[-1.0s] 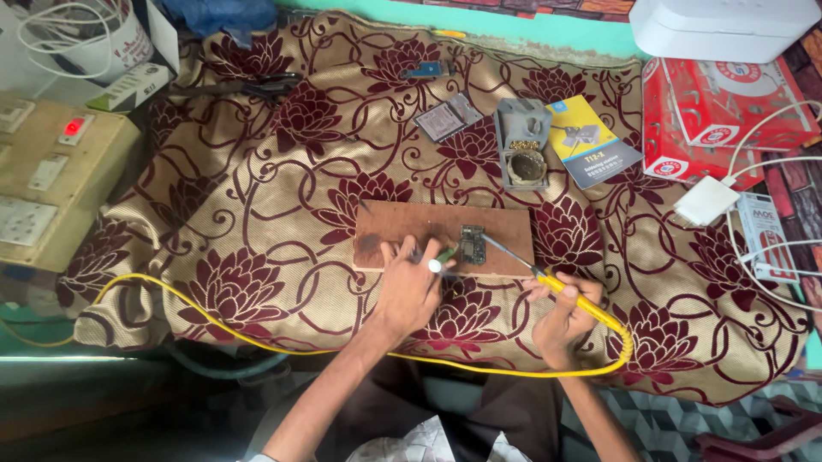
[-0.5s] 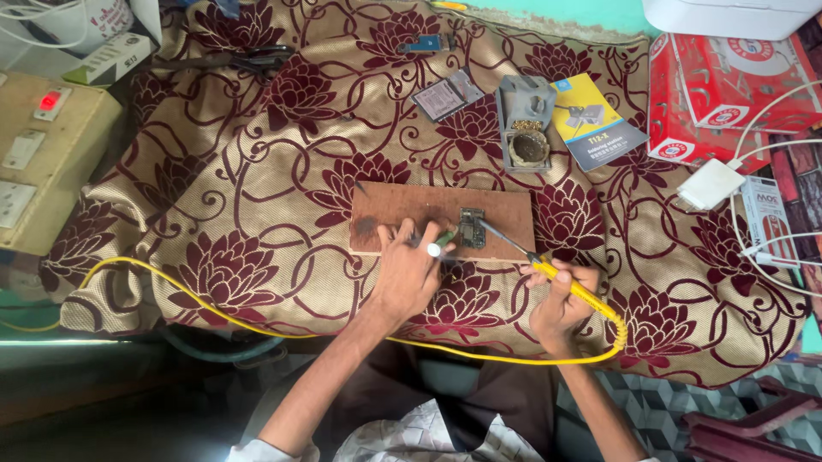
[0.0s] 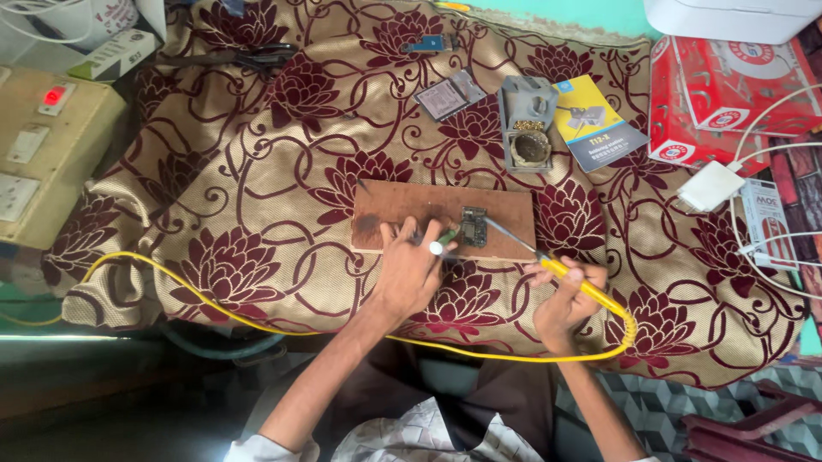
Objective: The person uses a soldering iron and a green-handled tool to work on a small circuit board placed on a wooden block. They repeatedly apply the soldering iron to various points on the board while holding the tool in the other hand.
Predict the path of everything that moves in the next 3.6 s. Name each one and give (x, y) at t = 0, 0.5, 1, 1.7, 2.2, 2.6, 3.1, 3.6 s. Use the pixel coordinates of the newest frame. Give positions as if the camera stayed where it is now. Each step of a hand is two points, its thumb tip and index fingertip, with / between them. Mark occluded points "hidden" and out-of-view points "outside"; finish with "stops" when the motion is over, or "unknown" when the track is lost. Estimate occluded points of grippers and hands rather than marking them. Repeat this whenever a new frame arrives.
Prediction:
green-handled tool with white cap: (443, 241) (443, 240) (443, 241) (435, 243) (439, 240) (439, 240) (439, 241) (421, 228)
left hand: (439, 257)/(447, 230) (437, 262)/(449, 225) (436, 261)/(448, 225) (431, 262)/(444, 242) (433, 261)/(447, 231) (434, 258)/(446, 232) (435, 258)/(446, 231) (423, 237)/(434, 225)
right hand: (572, 267)/(566, 264) (556, 271)/(555, 265) (567, 275)/(561, 261) (587, 269)/(577, 262) (583, 260)/(570, 256) (573, 253)/(565, 255) stops

